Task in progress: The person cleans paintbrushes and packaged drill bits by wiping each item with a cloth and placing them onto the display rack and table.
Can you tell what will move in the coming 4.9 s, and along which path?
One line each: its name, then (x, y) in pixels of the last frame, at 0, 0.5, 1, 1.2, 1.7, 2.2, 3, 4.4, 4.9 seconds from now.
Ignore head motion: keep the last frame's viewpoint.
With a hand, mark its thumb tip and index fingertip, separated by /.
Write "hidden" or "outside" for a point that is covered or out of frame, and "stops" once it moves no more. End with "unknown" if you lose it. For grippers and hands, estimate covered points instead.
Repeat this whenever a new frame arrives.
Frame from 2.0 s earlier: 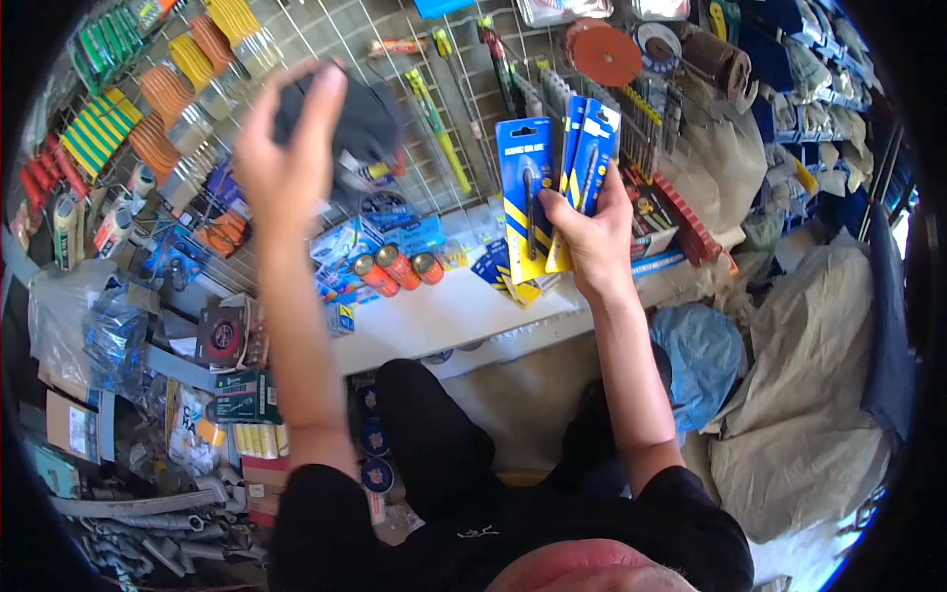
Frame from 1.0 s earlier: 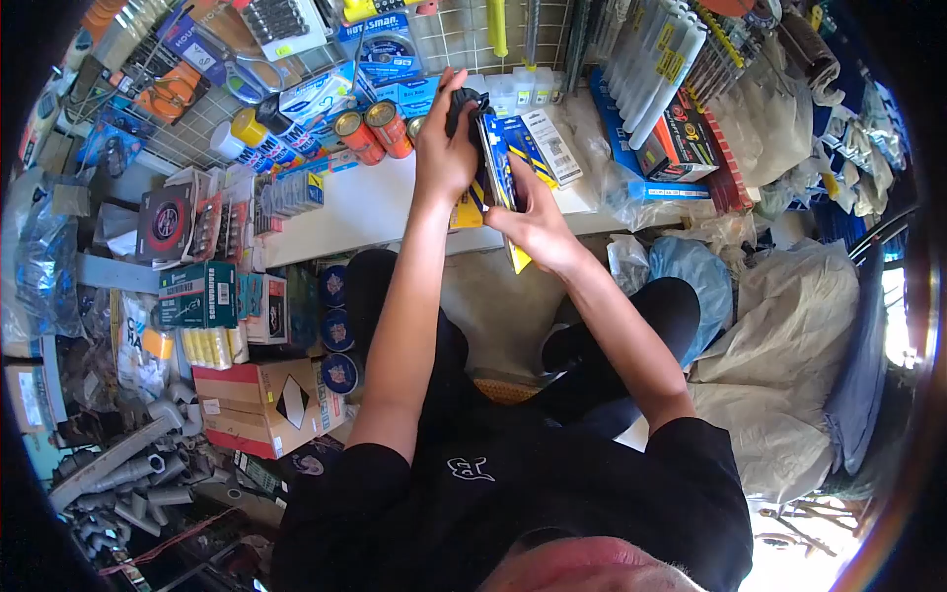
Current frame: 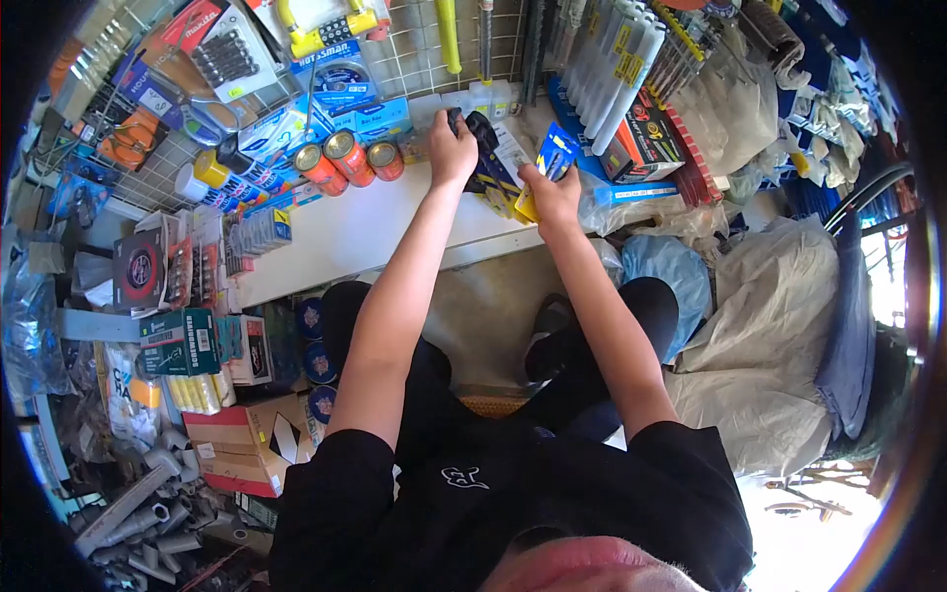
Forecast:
black cloth: (473, 136) (501, 133) (544, 131) (543, 132) (502, 126) (479, 121) (543, 137) (489, 136) (469, 162)
bunch of blue-yellow drill bit packs: (549, 166) (540, 173) (554, 158) (547, 165) (535, 171) (510, 179) (528, 199) (544, 147) (553, 164)
left hand: (460, 118)/(456, 115) (483, 100)/(494, 94) (516, 93)/(525, 79) (525, 90)/(531, 76) (490, 93)/(490, 86) (467, 100)/(475, 99) (555, 146)/(558, 114) (504, 155)/(498, 132) (489, 161)/(473, 155)
right hand: (521, 165)/(543, 160) (520, 158)/(530, 153) (531, 156)/(534, 135) (521, 170)/(523, 144) (512, 169)/(520, 155) (511, 161)/(495, 156) (577, 153)/(535, 131) (550, 141)/(577, 123) (552, 162)/(551, 153)

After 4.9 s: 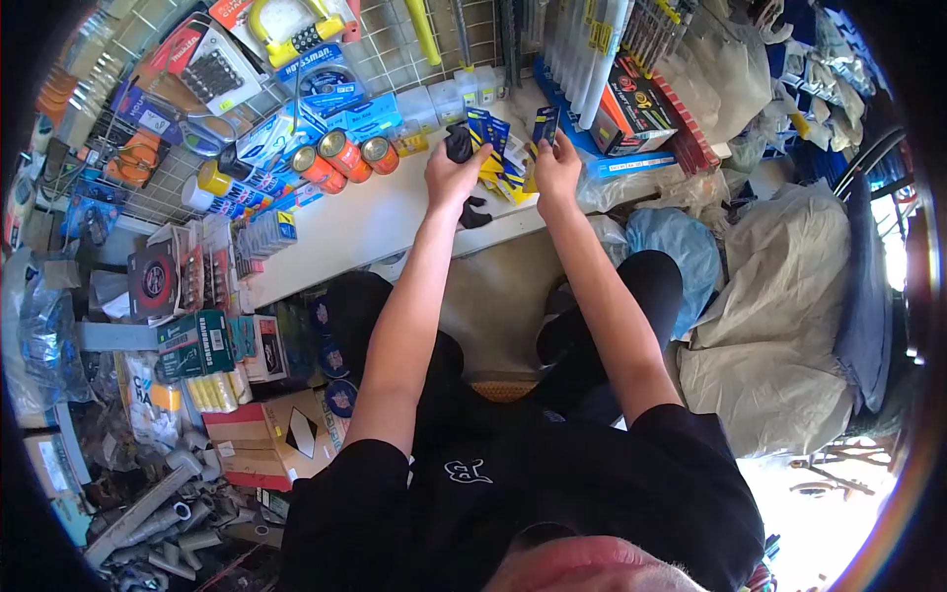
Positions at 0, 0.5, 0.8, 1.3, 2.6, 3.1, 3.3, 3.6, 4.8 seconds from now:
black cloth: (460, 148) (532, 162) (460, 171) (360, 228) stops
bunch of blue-yellow drill bit packs: (542, 142) (527, 118) (562, 112) (511, 129) (483, 146) (482, 156) (473, 153) (483, 152) (486, 99)
pile of blue-yellow drill bit packs: (496, 155) (496, 155) (496, 155) (496, 155) (493, 178) hidden hidden hidden hidden
left hand: (477, 145)/(461, 141) (526, 165)/(533, 140) (450, 161)/(466, 156) (402, 166)/(399, 158) (491, 164)/(453, 151) (483, 153)/(465, 151) (477, 145)/(470, 150) (488, 155)/(463, 151) (491, 126)/(458, 106)
right hand: (540, 140)/(539, 132) (555, 127)/(513, 116) (564, 109)/(553, 105) (516, 129)/(507, 132) (504, 162)/(522, 142) (502, 154)/(512, 137) (484, 163)/(497, 143) (487, 166)/(509, 155) (491, 143)/(502, 106)

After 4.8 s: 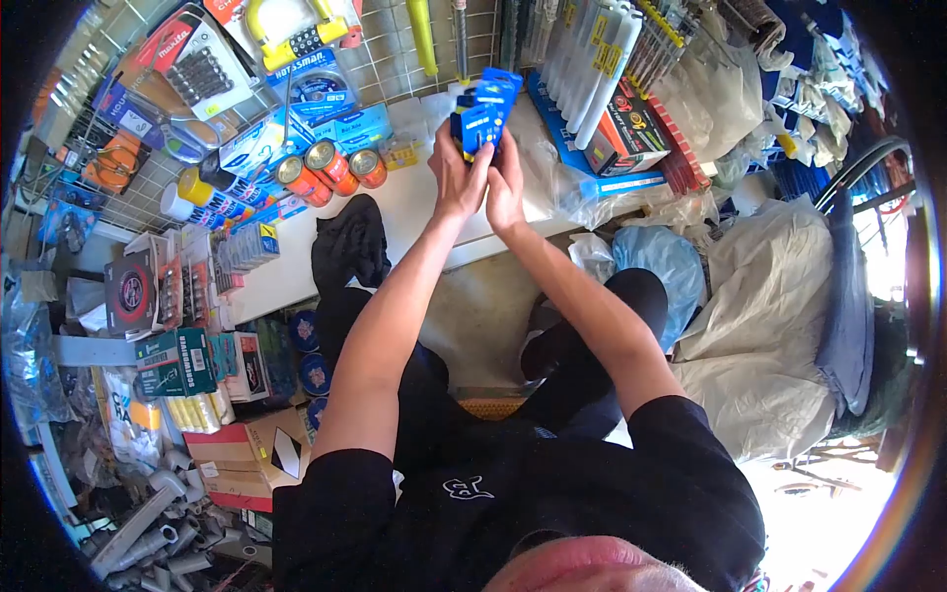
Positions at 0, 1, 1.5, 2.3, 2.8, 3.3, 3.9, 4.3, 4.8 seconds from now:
bunch of blue-yellow drill bit packs: (484, 115) (468, 170) (465, 172) (493, 158) (516, 154) (532, 154) (505, 168) stops
blue-yellow drill bit pack: hidden hidden hidden (466, 134) (451, 147) outside hidden hidden hidden
left hand: (489, 144)/(454, 121) (486, 191)/(448, 162) (487, 193)/(450, 158) (498, 147)/(495, 128) (462, 133)/(438, 109) unknown
right hand: (488, 162)/(500, 123) (501, 147)/(471, 147) (493, 142)/(453, 146) (515, 135)/(476, 149) (508, 151)/(496, 142) (523, 148)/(511, 142) (495, 168)/(482, 163) stops

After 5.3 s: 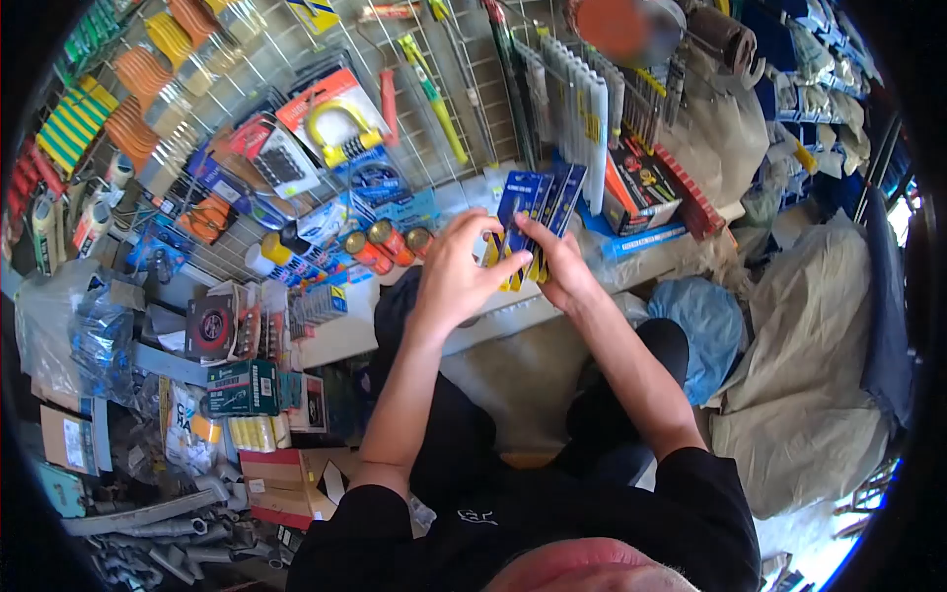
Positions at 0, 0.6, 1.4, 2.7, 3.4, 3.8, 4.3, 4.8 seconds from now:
blue-yellow drill bit pack: (515, 225) (484, 232) outside outside outside outside outside hidden
blue-yellow drill bit pack: hidden hidden hidden (334, 83) outside outside outside outside
left hand: (511, 242)/(495, 218) (483, 271)/(471, 235) (297, 0)/outside (348, 117)/(322, 69) (277, 2)/outside outside (289, 1)/(252, 2) (405, 97)/(389, 87)
right hand: (522, 219)/(513, 218) (511, 223)/(505, 219) (531, 213)/(523, 207) (538, 207)/(533, 208) (539, 211)/(536, 212) (543, 209)/(535, 210) (537, 213)/(531, 212) (552, 211)/(536, 214)

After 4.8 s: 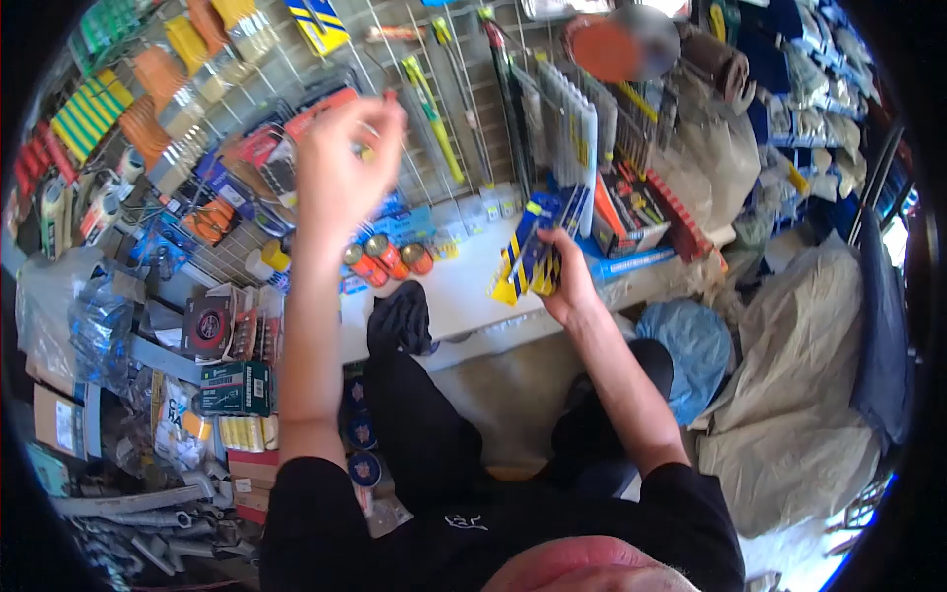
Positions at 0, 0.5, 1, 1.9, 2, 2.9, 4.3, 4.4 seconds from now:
blue-yellow drill bit pack: hidden (481, 239) outside (287, 1) (304, 5) (293, 11) hidden hidden
blue-yellow drill bit pack: hidden hidden hidden hidden hidden (390, 159) (319, 50) (319, 50)
left hand: (403, 120)/(389, 110) (477, 274)/(460, 244) (282, 12)/outside (313, 19)/outside (327, 29)/(294, 12) (394, 211)/(366, 149) (471, 238)/(452, 226) (503, 283)/(480, 261)
right hand: (539, 231)/(524, 234) (530, 235)/(520, 235) (521, 243)/(511, 242) (523, 242)/(510, 239) (523, 243)/(511, 243) (515, 241)/(510, 235) (515, 247)/(515, 238) (513, 250)/(512, 241)

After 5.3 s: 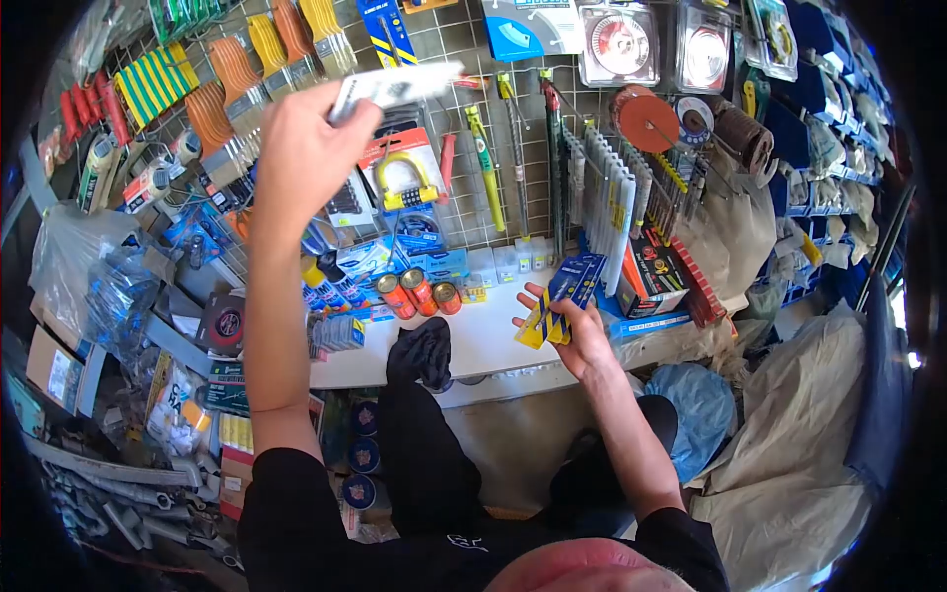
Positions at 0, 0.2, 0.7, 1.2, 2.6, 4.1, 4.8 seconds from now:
blue-yellow drill bit pack: (397, 89) (308, 25) (388, 42) (398, 56) (398, 56) hidden hidden
blue-yellow drill bit pack: hidden hidden hidden (533, 286) (367, 24) (397, 42) hidden
blue-yellow drill bit pack: hidden hidden hidden hidden hidden (365, 37) (401, 67)
left hand: (367, 114)/(366, 96) (316, 46)/(320, 11) (386, 84)/(383, 59) (539, 342)/(523, 306) (396, 44)/(357, 31) (388, 74)/(355, 49) (541, 323)/(529, 291)
right hand: (554, 306)/(546, 284) (552, 307)/(543, 288) (549, 309)/(541, 289) (544, 300)/(541, 291) (544, 313)/(532, 291) (545, 299)/(535, 289) (576, 289)/(550, 271)

